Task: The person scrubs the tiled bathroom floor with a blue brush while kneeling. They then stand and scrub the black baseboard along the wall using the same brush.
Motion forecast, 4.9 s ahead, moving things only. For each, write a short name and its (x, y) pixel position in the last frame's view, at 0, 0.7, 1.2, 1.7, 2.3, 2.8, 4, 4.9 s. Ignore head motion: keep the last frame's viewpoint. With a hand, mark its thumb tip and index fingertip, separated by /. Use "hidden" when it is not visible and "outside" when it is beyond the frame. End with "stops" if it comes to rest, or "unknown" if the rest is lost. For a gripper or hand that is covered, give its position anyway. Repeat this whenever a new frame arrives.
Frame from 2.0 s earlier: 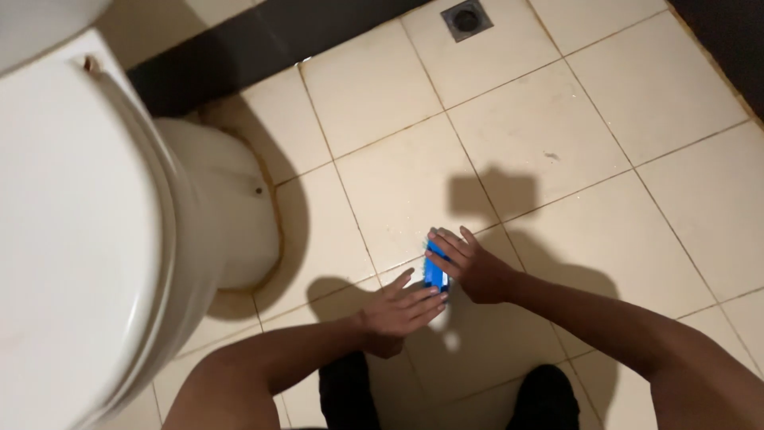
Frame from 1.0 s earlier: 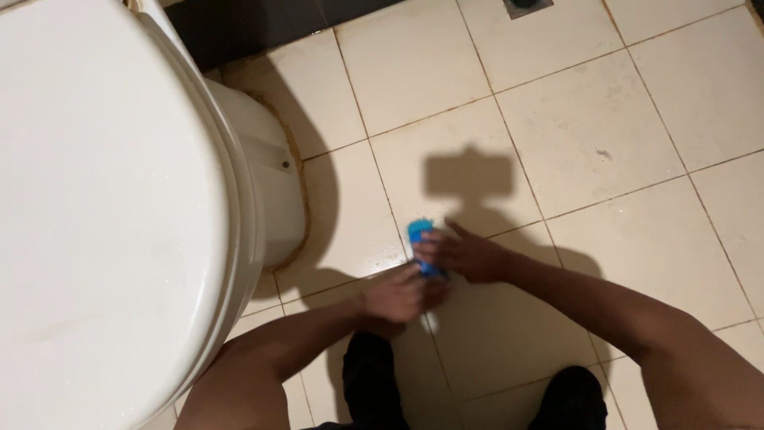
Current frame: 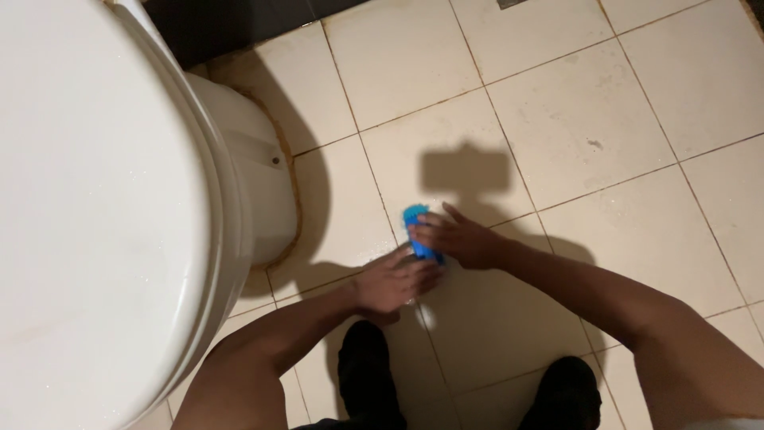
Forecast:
blue scrub brush: (423, 235) (413, 235) (405, 198) (431, 183) (460, 177) (430, 180) (495, 147) (416, 145)
left hand: (405, 305)/(439, 277) (400, 299)/(420, 280) (395, 272)/(409, 233) (419, 228)/(414, 173) (449, 223)/(446, 165) (435, 225)/(412, 174) (489, 200)/(480, 137) (416, 189)/(392, 140)
right hand: (444, 249)/(414, 236) (431, 247)/(406, 234) (419, 211)/(396, 187) (453, 200)/(442, 165) (476, 201)/(473, 161) (429, 226)/(427, 173) (479, 198)/(493, 139) (412, 193)/(406, 136)

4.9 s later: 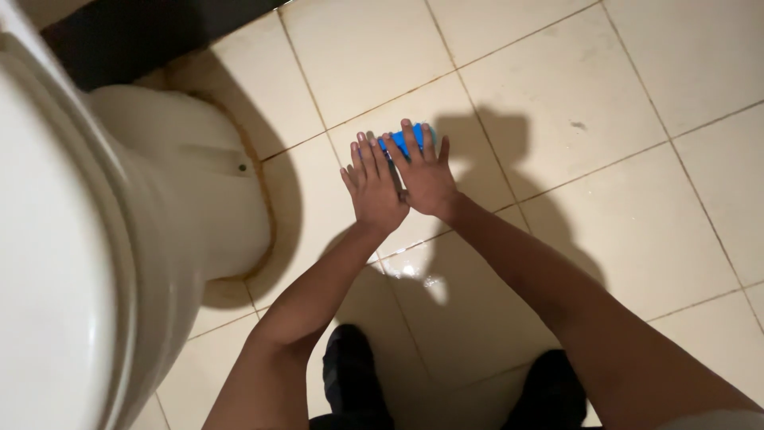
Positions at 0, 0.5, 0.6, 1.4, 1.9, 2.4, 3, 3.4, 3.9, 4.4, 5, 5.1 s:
blue scrub brush: (399, 145) (491, 134) (507, 130) (462, 166) (463, 175) (472, 129) (471, 114) (426, 136) (414, 194) (409, 233) (390, 216) (385, 202)
left hand: (402, 190)/(373, 141) (482, 188)/(473, 125) (498, 188)/(488, 123) (448, 229)/(444, 174) (448, 257)/(461, 203) (465, 203)/(457, 147) (455, 178)/(447, 118) (418, 198)/(407, 146) (412, 266)/(409, 219) (408, 310)/(423, 264) (395, 288)/(400, 244) (397, 277)/(391, 230)
right hand: (398, 193)/(387, 136) (480, 184)/(488, 123) (493, 175)/(505, 120) (477, 198)/(452, 160) (478, 210)/(458, 174) (465, 160)/(467, 125) (455, 152)/(461, 105) (437, 176)/(417, 132) (442, 222)/(405, 196) (429, 260)/(403, 224) (408, 236)/(384, 204) (404, 223)/(381, 190)

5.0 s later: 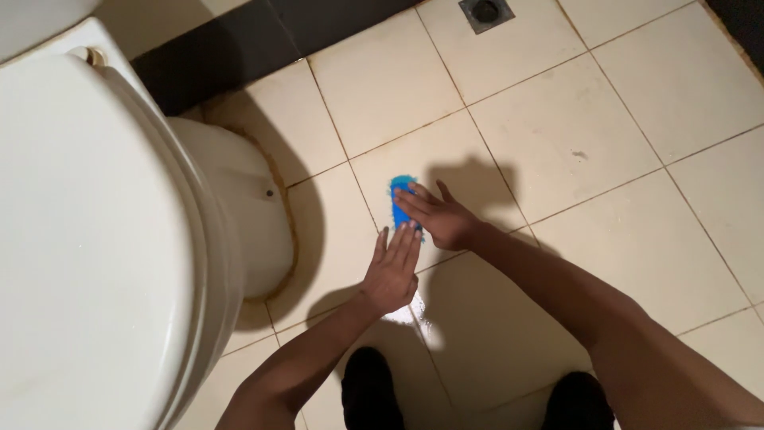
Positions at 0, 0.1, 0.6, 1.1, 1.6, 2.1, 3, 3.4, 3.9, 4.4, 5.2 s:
blue scrub brush: (405, 208) (400, 196) (381, 147) (422, 111) (447, 110) (406, 138) (412, 200) (458, 204) (534, 196) (633, 171) (688, 202)
left hand: (411, 275)/(415, 232) (413, 265)/(406, 219) (406, 215)/(377, 169) (427, 168)/(403, 112) (441, 163)/(428, 109) (398, 189)/(384, 141) (415, 255)/(394, 206) (451, 261)/(439, 206) (516, 261)/(515, 198) (610, 239)/(616, 170) (656, 254)/(685, 176)
right hand: (422, 227)/(398, 198) (417, 216)/(395, 186) (387, 174)/(377, 141) (418, 134)/(429, 97) (467, 144)/(454, 95) (433, 170)/(404, 124) (436, 220)/(413, 185) (484, 229)/(466, 190) (551, 226)/(542, 184) (646, 209)/(643, 156) (676, 247)/(708, 193)

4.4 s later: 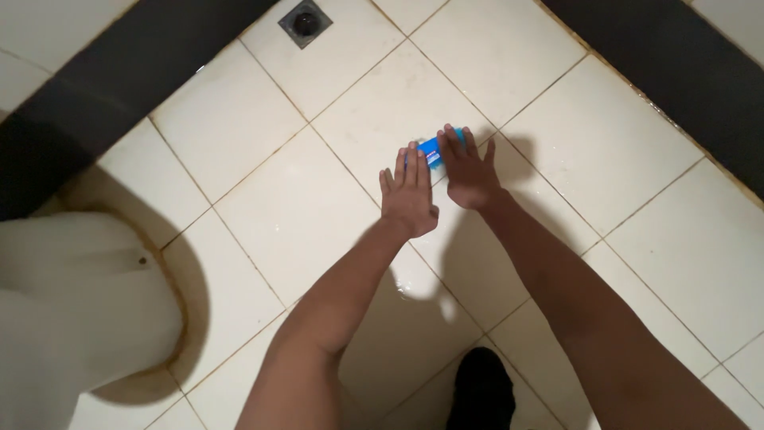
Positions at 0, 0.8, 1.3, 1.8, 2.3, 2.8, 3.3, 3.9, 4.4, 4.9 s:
blue scrub brush: (434, 148) (476, 163) (484, 164) (467, 166) (447, 191) (456, 192) (515, 197) (467, 190) (441, 209) (439, 181)
left hand: (432, 210)/(418, 151) (464, 212)/(462, 143) (459, 212)/(478, 148) (445, 222)/(459, 155) (437, 250)/(438, 178) (459, 249)/(447, 183) (500, 258)/(509, 184) (446, 264)/(456, 197) (406, 282)/(447, 246) (409, 263)/(445, 213)
right hand: (460, 177)/(442, 133) (488, 201)/(490, 151) (493, 215)/(492, 154) (476, 220)/(473, 157) (465, 241)/(451, 181) (448, 248)/(458, 183) (511, 242)/(528, 181) (478, 229)/(474, 171) (463, 237)/(437, 196) (444, 206)/(438, 154)

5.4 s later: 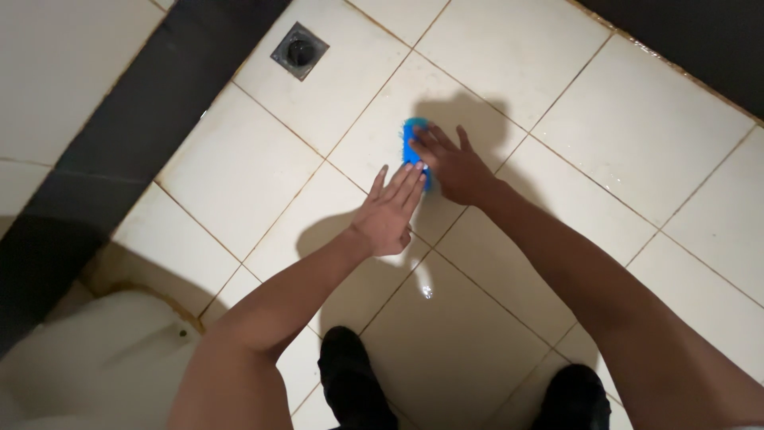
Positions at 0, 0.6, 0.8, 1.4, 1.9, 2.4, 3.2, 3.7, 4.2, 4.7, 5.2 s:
blue scrub brush: (415, 153) (414, 183) (418, 173) (477, 165) (441, 170) (370, 182) (425, 173) (464, 181) (446, 170) (387, 174) (377, 177)
left hand: (402, 232)/(419, 176) (411, 265)/(409, 207) (419, 240)/(408, 189) (481, 224)/(468, 161) (429, 226)/(423, 165) (367, 229)/(346, 178) (421, 227)/(407, 166) (451, 238)/(448, 172) (432, 224)/(429, 162) (387, 224)/(367, 170) (383, 226)/(357, 172)
right hand: (440, 172)/(415, 140) (438, 201)/(411, 174) (443, 190)/(421, 160) (478, 205)/(492, 152) (454, 217)/(446, 160) (388, 218)/(371, 171) (437, 212)/(434, 162) (470, 223)/(475, 169) (457, 209)/(454, 158) (400, 212)/(391, 161) (392, 213)/(382, 164)

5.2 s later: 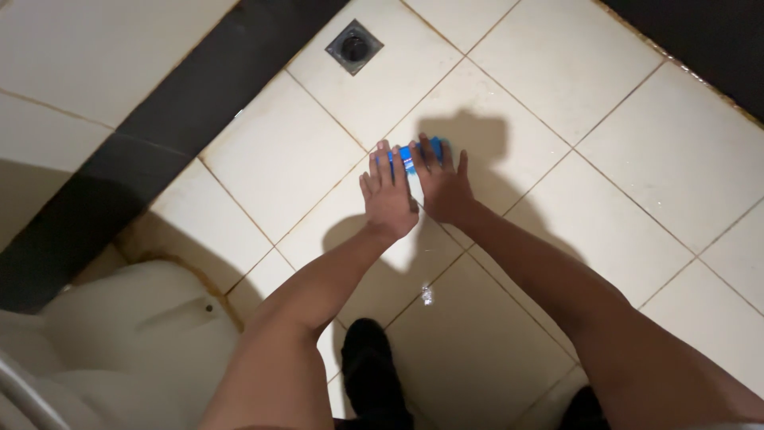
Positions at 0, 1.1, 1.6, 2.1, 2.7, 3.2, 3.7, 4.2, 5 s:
blue scrub brush: (409, 155) (486, 160) (464, 163) (425, 158) (432, 83) (451, 88) (498, 125) (488, 159) (468, 190)
left hand: (409, 203)/(391, 147) (467, 213)/(470, 149) (439, 218)/(447, 156) (416, 215)/(406, 150) (428, 141)/(415, 74) (438, 152)/(435, 78) (477, 183)/(487, 113) (446, 225)/(467, 165) (428, 255)/(469, 222)
right hand: (419, 193)/(415, 143) (483, 203)/(496, 147) (466, 206)/(463, 152) (421, 202)/(425, 147) (427, 134)/(434, 72) (458, 131)/(453, 75) (507, 166)/(504, 112) (506, 200)/(482, 152) (497, 217)/(462, 183)

